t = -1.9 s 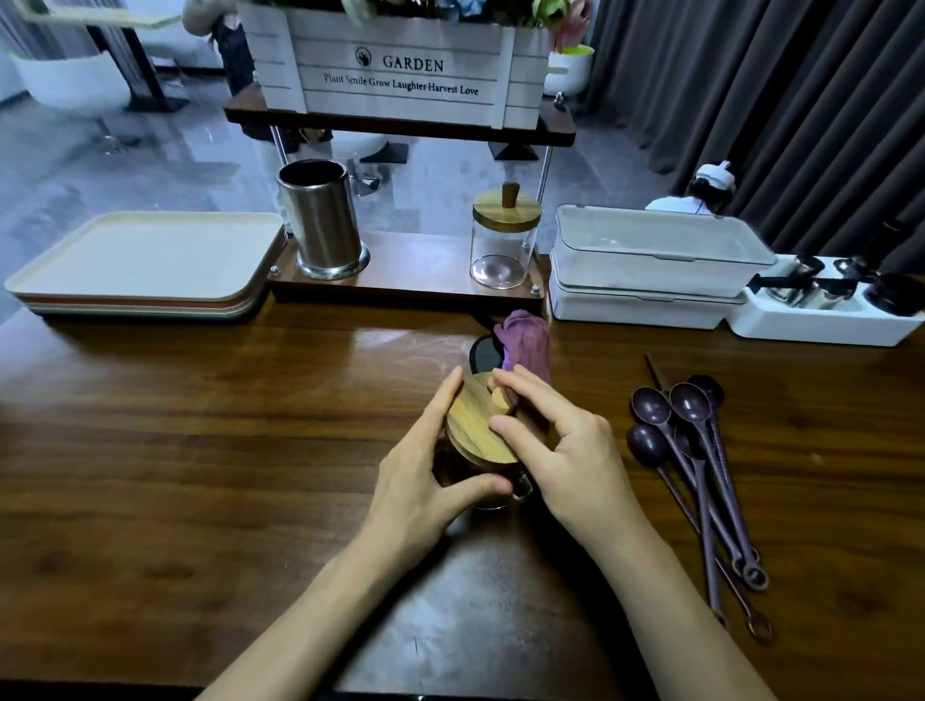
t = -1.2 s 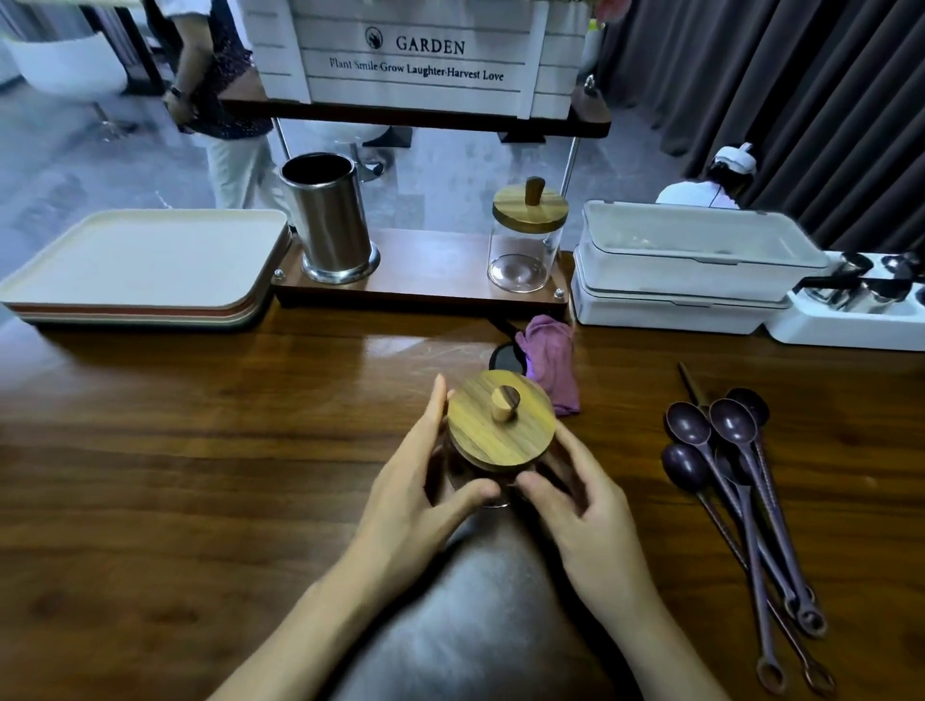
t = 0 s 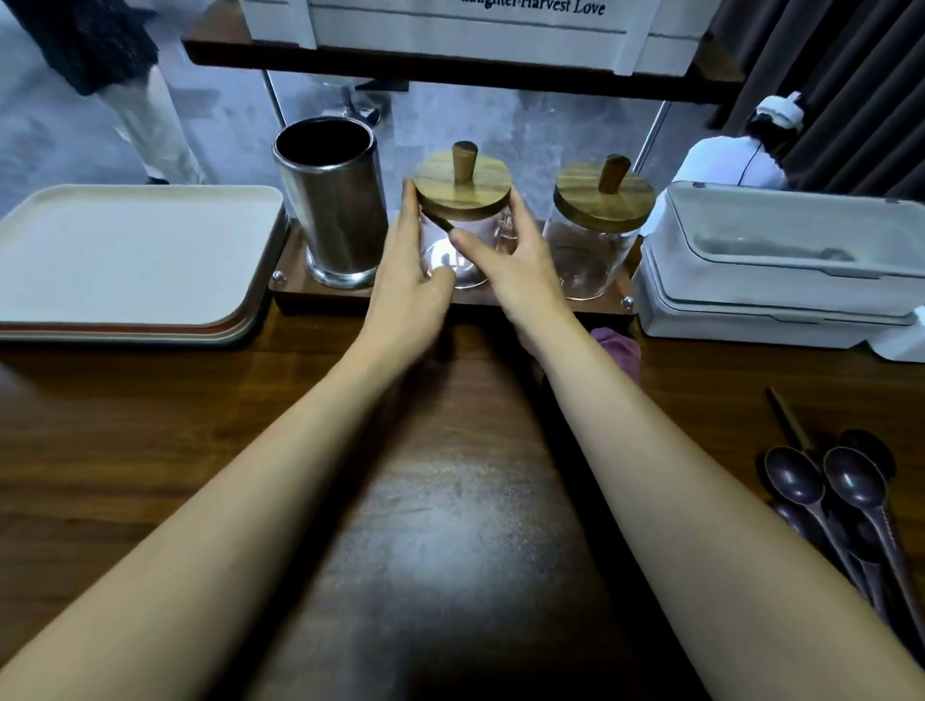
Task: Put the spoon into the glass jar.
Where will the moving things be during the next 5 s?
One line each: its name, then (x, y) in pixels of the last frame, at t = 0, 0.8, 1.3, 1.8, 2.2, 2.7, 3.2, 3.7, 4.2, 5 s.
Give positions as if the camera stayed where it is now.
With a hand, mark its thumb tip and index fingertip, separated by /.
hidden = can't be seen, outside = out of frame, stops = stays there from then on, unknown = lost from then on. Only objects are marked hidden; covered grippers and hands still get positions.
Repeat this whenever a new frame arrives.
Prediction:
clear glass jar with handle: (590, 250) (590, 250) (590, 253) (637, 444) (694, 577) (762, 669) (737, 613) (716, 605) (727, 604) (666, 639)
round wooden lid with dark knob: (604, 195) (604, 195) (602, 197) (666, 385) (737, 525) (803, 623) (815, 611) (774, 586) (893, 511) (705, 541)
left hand: (444, 270)/(409, 179) (573, 272)/(548, 207) (570, 271)/(545, 212) (598, 486)/(582, 396) (656, 622)/(645, 513) outside/(705, 572) (787, 680)/(702, 506) (763, 661)/(692, 478) outside/(688, 491) outside/(639, 539)
right hand: (450, 234)/(488, 186) (595, 276)/(643, 230) (579, 254)/(615, 210) (643, 472)/(713, 410) (723, 625)/(793, 558) outside/(875, 681) (831, 604)/(823, 520) (784, 589)/(768, 530) outside (710, 537)/(712, 498)

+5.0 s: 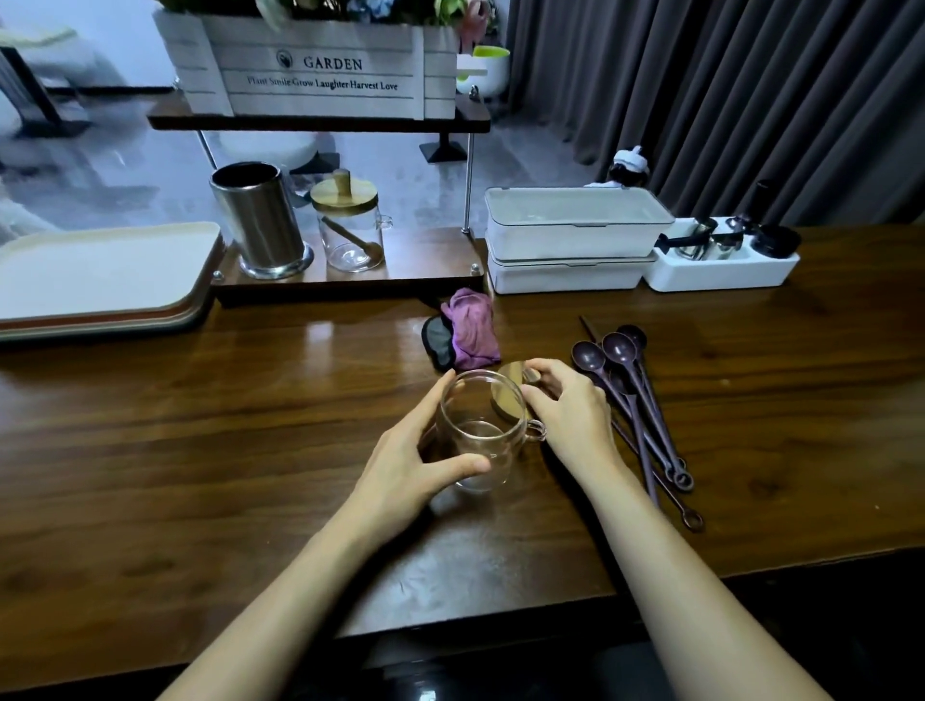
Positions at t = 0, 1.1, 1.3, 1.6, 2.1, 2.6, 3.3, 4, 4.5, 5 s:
clear glass jar with handle: (483, 431) (513, 430) (514, 430) (514, 431) (499, 421) (482, 418) (474, 420) (470, 433) (471, 434) (464, 430)
round wooden lid with dark knob: (523, 393) (534, 385) (534, 385) (534, 385) (534, 385) (532, 384) (529, 376) (472, 386) stops
small wooden spoon: (593, 337) (598, 313) (618, 279) (581, 326) (519, 397) (485, 422) (485, 422) hidden hidden hidden
left hand: (487, 468)/(456, 369) (516, 474)/(484, 378) (517, 470)/(489, 375) (520, 470)/(488, 374) (509, 459)/(476, 367) (490, 458)/(456, 365) (482, 457)/(451, 366) (487, 448)/(446, 362) (454, 411)/(441, 348) (458, 406)/(450, 345)
right hand: (520, 385)/(523, 365) (587, 299)/(577, 293) (617, 268)/(600, 258) (580, 310)/(565, 295) (524, 391)/(505, 370) (551, 371)/(548, 349) (537, 370)/(527, 350) (479, 381)/(464, 349) (475, 391)/(474, 350) (481, 382)/(487, 346)

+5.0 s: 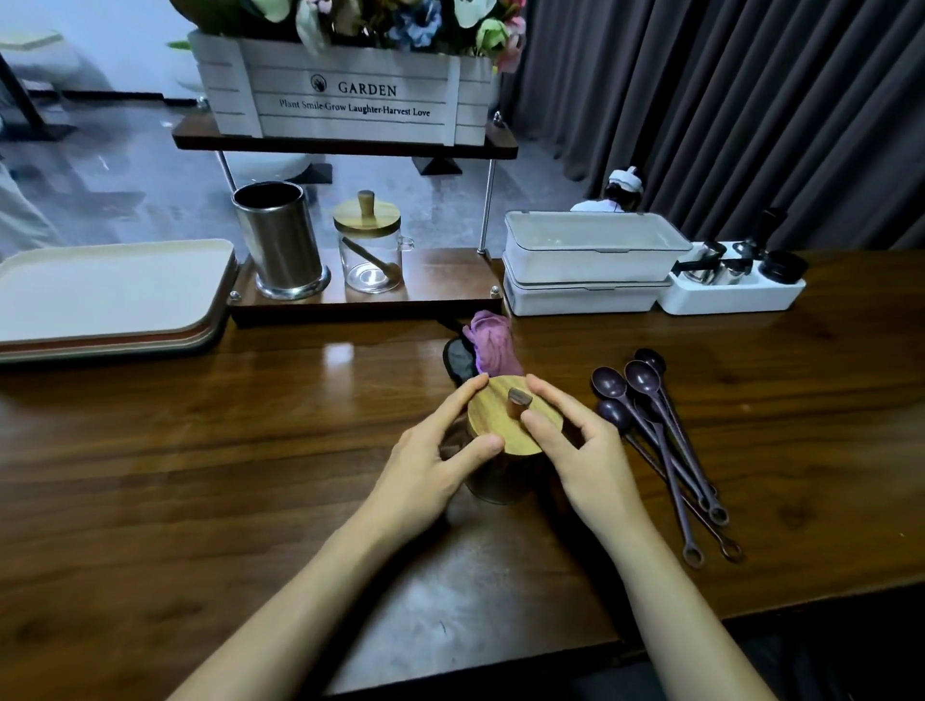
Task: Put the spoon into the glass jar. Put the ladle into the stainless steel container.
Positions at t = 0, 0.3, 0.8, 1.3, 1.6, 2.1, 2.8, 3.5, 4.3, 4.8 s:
clear glass jar with handle: (504, 463) (498, 445) (479, 317) (459, 259) stops
round wooden lid with dark knob: (515, 415) (502, 397) (477, 270) (459, 219) stops
stainless steel container: (280, 240) (280, 240) (280, 240) (280, 240) (280, 240) (280, 240) (280, 240) (280, 236) (278, 254) (402, 341)
left hand: (502, 439)/(489, 375) (496, 434)/(448, 364) (465, 293)/(442, 263) (449, 266)/(426, 221) (447, 264)/(425, 218) (452, 264)/(414, 215) (374, 310)/(359, 276) (268, 262)/(230, 232) (255, 262)/(220, 219) (372, 369)/(341, 305)
right hand: (524, 415)/(527, 376) (541, 454)/(566, 399) (497, 315)/(507, 283) (461, 246)/(472, 221) (462, 249)/(470, 226) (455, 259)/(483, 231) (459, 302)/(466, 265) (281, 259)/(303, 230) (270, 259)/(303, 218) (406, 364)/(434, 306)

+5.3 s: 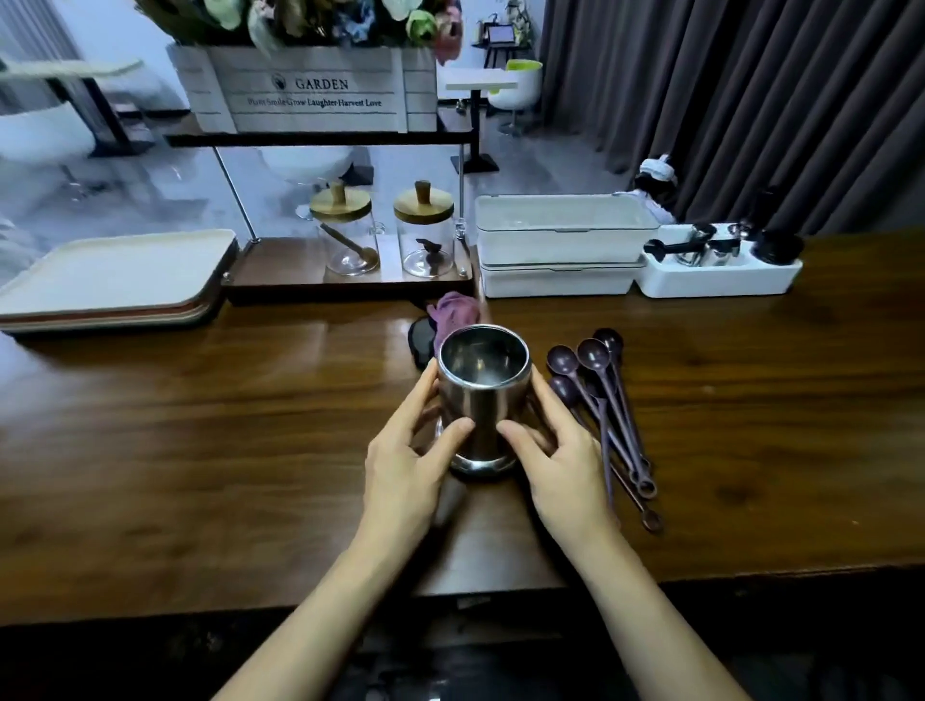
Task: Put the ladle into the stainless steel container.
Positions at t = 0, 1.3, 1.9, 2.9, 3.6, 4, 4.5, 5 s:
dark purple plastic ladle: (619, 415) (615, 412) (601, 395) (566, 321) (523, 298) (511, 324) (508, 339) (498, 343)
left hand: (466, 425)/(435, 359) (478, 446)/(444, 373) (499, 450)/(452, 369) stops
right hand: (503, 429)/(527, 367) (611, 411)/(605, 382) (602, 379)/(584, 368) (570, 320)/(555, 280) (537, 288)/(525, 264) (523, 326)/(500, 311) (519, 343)/(493, 329) (565, 346)/(538, 335)

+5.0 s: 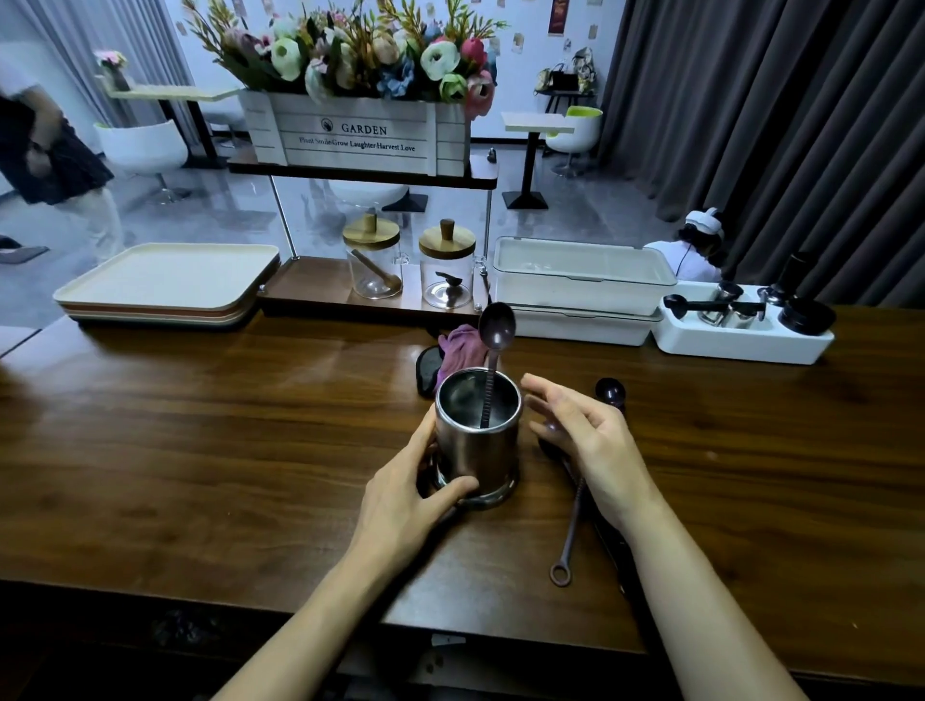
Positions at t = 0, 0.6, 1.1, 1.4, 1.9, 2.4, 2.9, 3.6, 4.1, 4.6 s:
dark purple plastic ladle: (618, 453) (618, 453) (622, 447) (618, 449) (627, 420) (571, 330) (520, 375) (506, 382) stops
reddish-purple plastic ladle: hidden hidden hidden (607, 450) (607, 450) (607, 450) (607, 450) (607, 450) (609, 449) (629, 437)
left hand: (477, 485)/(441, 401) (481, 483)/(439, 393) (491, 479)/(437, 382) (489, 479)/(435, 384) (489, 478)/(437, 381) (490, 478)/(436, 383) (490, 475)/(436, 381) (489, 478)/(435, 382) (479, 464)/(420, 377) (474, 457)/(425, 377)
right hand: (552, 394)/(529, 380) (617, 439)/(622, 409) (619, 433)/(616, 398) (616, 436)/(612, 402) (629, 409)/(620, 378) (581, 324)/(592, 280) (525, 379)/(523, 341) (631, 414)/(616, 399) (603, 432)/(612, 413) (627, 424)/(624, 390)

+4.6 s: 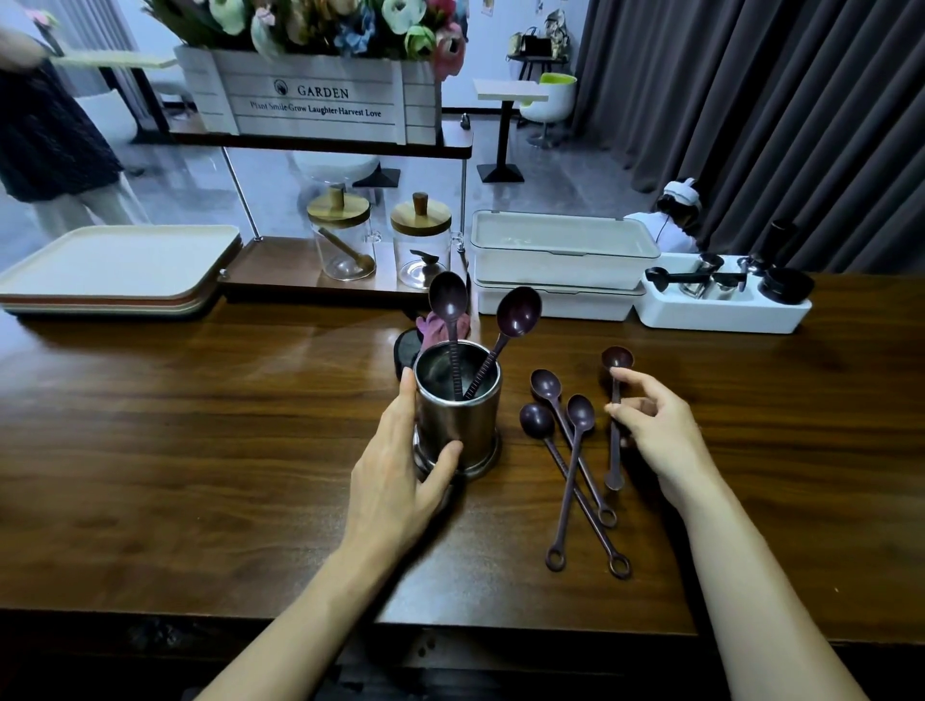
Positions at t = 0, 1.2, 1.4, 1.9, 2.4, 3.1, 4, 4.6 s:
stainless steel container: (458, 409) (458, 413) (458, 412) (465, 415) (471, 419) (465, 413) (485, 417) (484, 415)
reddish-purple plastic ladle: (616, 416) (494, 372) (487, 379) (509, 383) stops
dark purple plastic ladle: (569, 483) (569, 483) (569, 483) (569, 483) (577, 483) (579, 377) (563, 360) (524, 382)
left hand: (458, 446)/(402, 365) (451, 441)/(410, 368) (453, 442)/(407, 369) (448, 445)/(416, 369) (459, 448)/(424, 376) (462, 418)/(427, 352) (495, 432)/(451, 369) (487, 421)/(454, 374)
right hand: (614, 403)/(610, 368) (485, 396)/(484, 344) (483, 398)/(478, 354) (601, 428)/(589, 411) (567, 441)/(571, 408) (618, 362)/(608, 327) (593, 341)/(580, 312) (512, 399)/(505, 355)

